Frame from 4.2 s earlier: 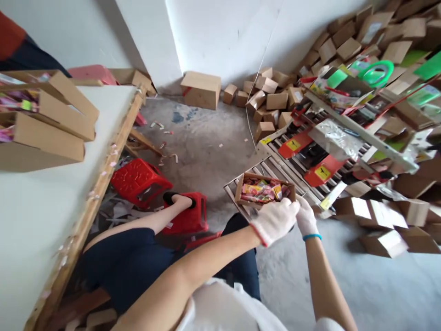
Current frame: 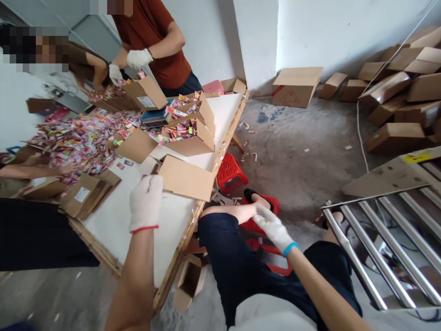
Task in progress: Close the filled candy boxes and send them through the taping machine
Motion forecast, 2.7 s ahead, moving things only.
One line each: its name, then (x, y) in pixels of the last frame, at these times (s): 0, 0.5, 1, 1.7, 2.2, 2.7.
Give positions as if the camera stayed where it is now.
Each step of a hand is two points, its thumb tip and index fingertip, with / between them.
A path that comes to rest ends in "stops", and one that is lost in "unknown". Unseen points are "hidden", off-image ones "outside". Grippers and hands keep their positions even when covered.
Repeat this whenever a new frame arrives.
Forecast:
cardboard candy box: hidden (308, 218) (411, 249) (392, 248) (397, 250) (400, 249)
right hand: (266, 214)/(266, 208) (316, 225)/(295, 217) unknown

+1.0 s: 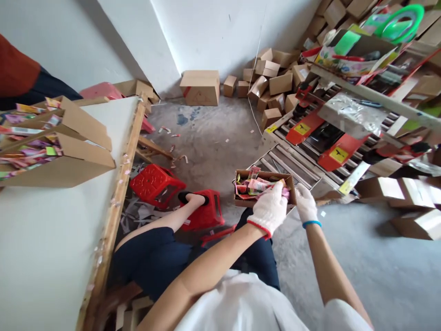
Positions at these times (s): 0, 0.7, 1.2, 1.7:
left hand: (286, 195)/(287, 184) (261, 200)/(262, 198) (257, 190)/(263, 186) (252, 195)/(241, 175)

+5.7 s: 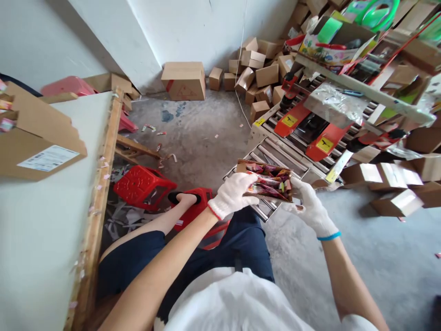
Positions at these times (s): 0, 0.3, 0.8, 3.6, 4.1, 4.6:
cardboard candy box: (40, 147) (40, 147) (40, 147) outside (160, 179) (250, 168)
left hand: (258, 203)/(257, 181) (262, 187)/(265, 184) (254, 175)/(240, 161) outside unknown

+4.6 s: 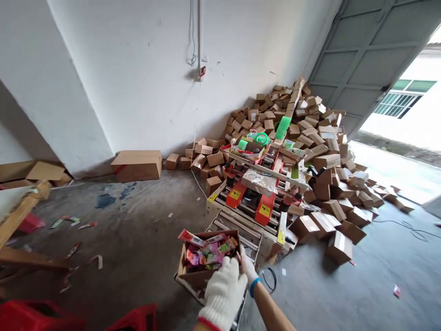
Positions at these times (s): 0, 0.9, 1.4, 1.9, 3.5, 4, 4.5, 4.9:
cardboard candy box: (210, 255) (218, 257) (223, 255) (222, 254) (234, 250) hidden hidden hidden
left hand: (238, 281)/(240, 266) (213, 271)/(213, 269) (223, 256)/(222, 256) (222, 254)/(212, 256) (213, 263)/(211, 257) outside outside unknown

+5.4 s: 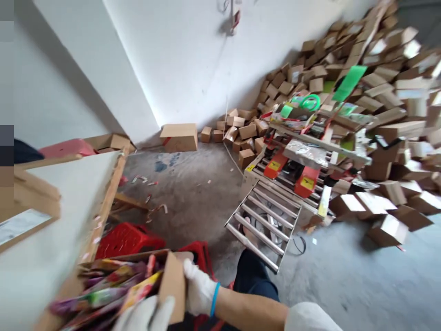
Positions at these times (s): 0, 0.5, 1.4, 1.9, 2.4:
cardboard candy box: (121, 292) (262, 213) (263, 215) (265, 211) (266, 213)

